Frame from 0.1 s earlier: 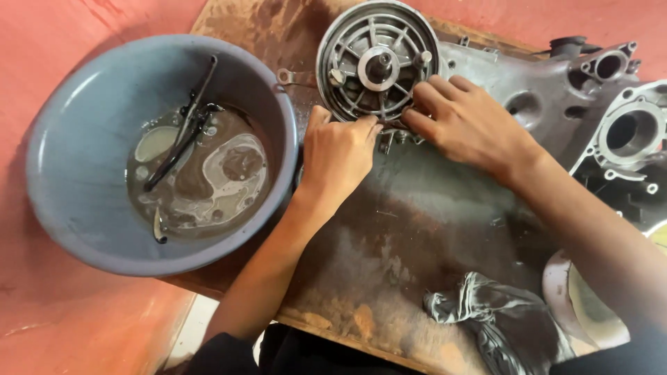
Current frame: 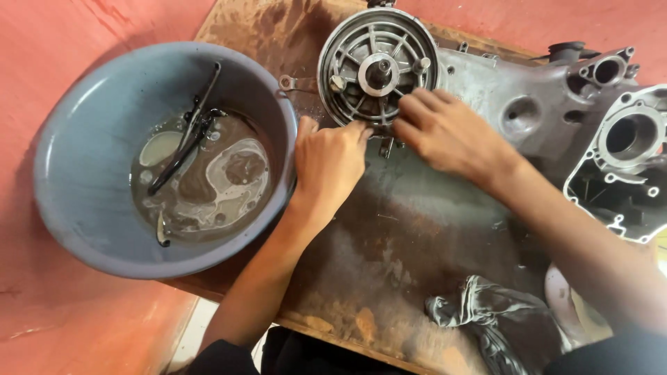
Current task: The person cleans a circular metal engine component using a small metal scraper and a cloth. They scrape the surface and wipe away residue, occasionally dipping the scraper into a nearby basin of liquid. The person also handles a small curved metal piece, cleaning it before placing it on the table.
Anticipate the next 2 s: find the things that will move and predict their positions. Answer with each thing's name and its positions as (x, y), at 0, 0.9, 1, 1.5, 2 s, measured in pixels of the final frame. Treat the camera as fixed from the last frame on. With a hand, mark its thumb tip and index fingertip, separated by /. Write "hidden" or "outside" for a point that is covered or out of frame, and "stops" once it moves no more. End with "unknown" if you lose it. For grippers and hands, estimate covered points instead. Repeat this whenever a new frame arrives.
small metal scraper: (384, 130) (416, 98) (400, 122) (425, 89) (403, 127)
left hand: (373, 131)/(368, 134) (394, 119)/(394, 121) (386, 126)/(378, 134) (421, 121)/(415, 131) (374, 138)/(375, 142)
right hand: (411, 133)/(400, 121) (441, 103)/(425, 93) (427, 132)/(424, 120) (453, 81)/(423, 80) (411, 141)/(416, 129)

